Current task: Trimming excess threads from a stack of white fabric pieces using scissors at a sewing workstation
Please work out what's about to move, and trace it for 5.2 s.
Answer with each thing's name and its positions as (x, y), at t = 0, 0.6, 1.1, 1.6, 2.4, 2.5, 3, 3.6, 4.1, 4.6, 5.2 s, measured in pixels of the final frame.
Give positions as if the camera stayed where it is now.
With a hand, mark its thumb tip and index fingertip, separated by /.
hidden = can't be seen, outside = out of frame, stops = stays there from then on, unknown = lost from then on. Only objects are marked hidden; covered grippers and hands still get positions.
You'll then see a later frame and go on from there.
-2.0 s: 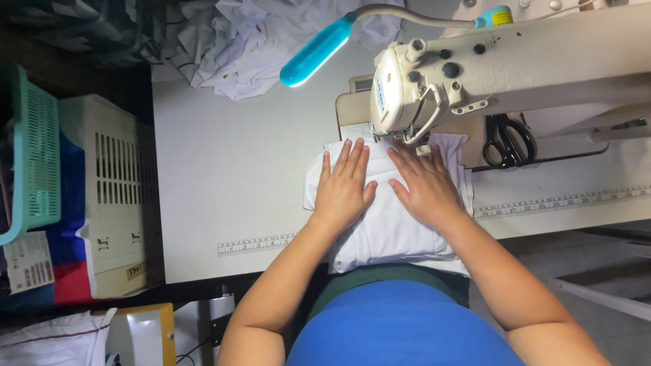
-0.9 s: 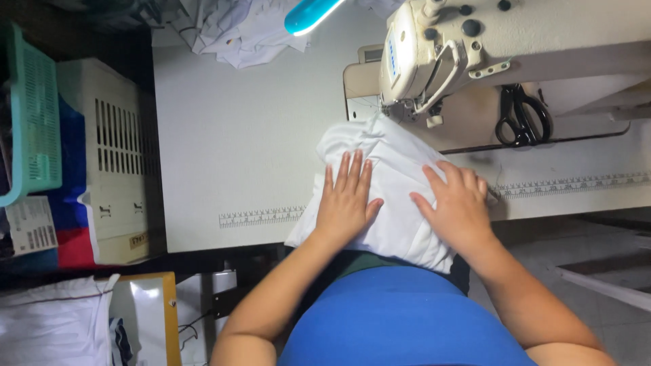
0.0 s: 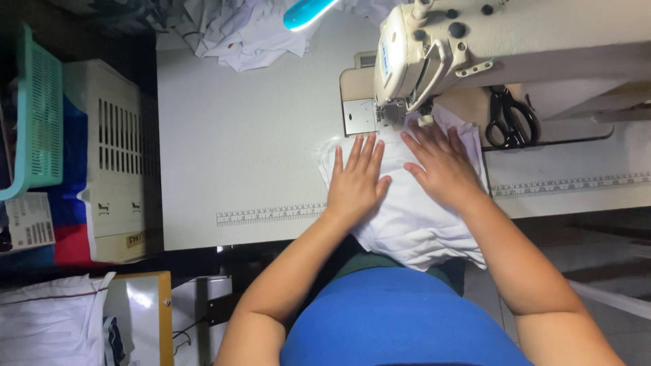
white layered fabric square: (403, 189) (388, 176) (385, 166) (383, 160) (389, 145) (392, 144) (399, 139) (403, 140) stops
left hand: (390, 176)/(381, 143) (372, 147)/(367, 114) (369, 132)/(365, 98) (367, 128)/(362, 94) (363, 129)/(360, 97) (366, 128)/(364, 96) (364, 138)/(352, 101) (369, 141)/(355, 104) (370, 142)/(356, 103) (368, 144)/(354, 110) (367, 160)/(353, 127)
right hand: (406, 166)/(403, 135) (392, 139)/(391, 112) (394, 121)/(397, 112) (412, 104)/(398, 104) (409, 142)/(417, 115) (412, 143)/(421, 115) (421, 138)/(434, 110) (426, 139)/(436, 108) stops

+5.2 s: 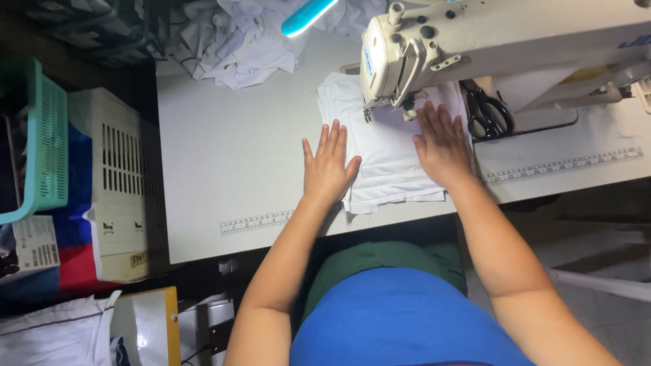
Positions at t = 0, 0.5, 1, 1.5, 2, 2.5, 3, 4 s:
white layered fabric square: (393, 139) (393, 138) (393, 136) (391, 135) (389, 135) (390, 135) (390, 137) (381, 118)
left hand: (359, 157)/(344, 129) (359, 156)/(343, 130) (360, 153)/(343, 129) (357, 143)/(345, 118) stops
right hand: (413, 137)/(418, 110) (413, 136)/(418, 109) (414, 136)/(418, 108) (414, 134)/(418, 106) (413, 132)/(418, 106) (413, 132)/(417, 106) (413, 132)/(418, 106) (415, 120)/(415, 103)

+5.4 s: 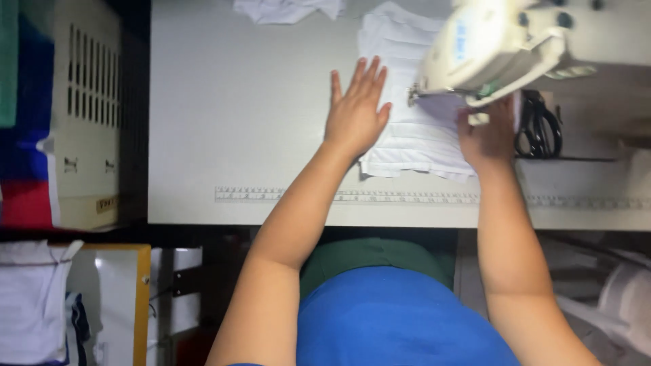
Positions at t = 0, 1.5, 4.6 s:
white layered fabric square: (419, 102) (437, 103) (360, 108)
left hand: (389, 104)/(384, 67) (404, 106)/(414, 81) (400, 135)/(386, 93)
right hand: (465, 109)/(465, 101) (469, 118)/(478, 96) outside

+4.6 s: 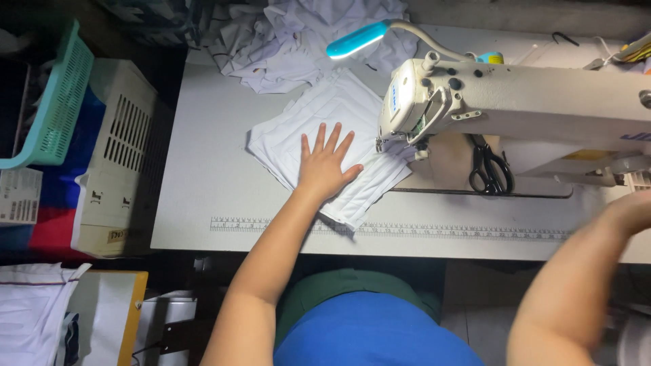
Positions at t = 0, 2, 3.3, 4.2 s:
white layered fabric square: (331, 145) (327, 122) (227, 126) (226, 149)
left hand: (362, 166)/(351, 135) (370, 149)/(366, 114) (263, 158)/(255, 123) (268, 172)/(265, 153)
right hand: outside (429, 134)/(414, 138) (420, 141)/(422, 137) (481, 172)/(484, 160)

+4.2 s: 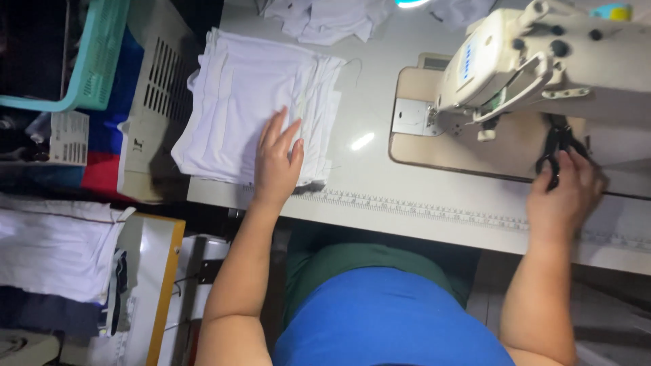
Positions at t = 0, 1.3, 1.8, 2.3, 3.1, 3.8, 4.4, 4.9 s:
white layered fabric square: (259, 110) (277, 121) (274, 121) (275, 120) (279, 118) (284, 124) stops
black scissors: (561, 147) (443, 254) (411, 242) (409, 239) (435, 234) (447, 241) (432, 246) (436, 242)
left hand: (300, 141)/(300, 120) (343, 175)/(345, 173) (332, 171)/(333, 170) (332, 173)/(333, 174) (305, 232)/(302, 239) (342, 166)/(350, 149) (360, 178)/(358, 171) (369, 179)/(363, 160)
right hand: (549, 168)/(556, 154) (472, 313)/(451, 272) (444, 264)/(422, 266) (437, 260)/(419, 263) (453, 260)/(438, 253) (470, 275)/(450, 262) (451, 277)/(438, 264) (457, 276)/(443, 262)

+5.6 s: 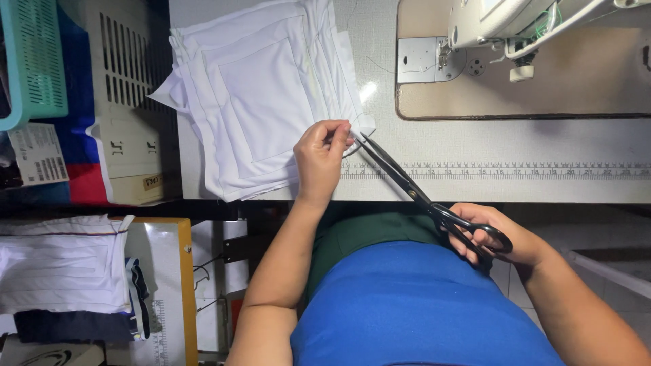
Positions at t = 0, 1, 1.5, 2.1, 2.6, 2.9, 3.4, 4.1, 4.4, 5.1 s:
black scissors: (437, 209) (426, 206) (426, 207) (427, 208) (427, 206) (417, 204) (445, 197) (442, 201) (435, 192) (432, 187)
left hand: (344, 126)/(347, 130) (337, 128)/(335, 133) (337, 129)/(336, 134) (337, 130)/(337, 135) (338, 131)/(337, 136) (339, 129)/(338, 136) (325, 197)/(322, 194) (348, 138)/(350, 142) stops
right hand: (477, 238)/(447, 234) (464, 232)/(437, 228) (465, 233)/(438, 229) (463, 235)/(441, 230) (463, 232)/(441, 228) (455, 227)/(430, 223) (482, 230)/(452, 219) (459, 252)/(461, 218) (450, 241)/(462, 204) (444, 236)/(458, 199)

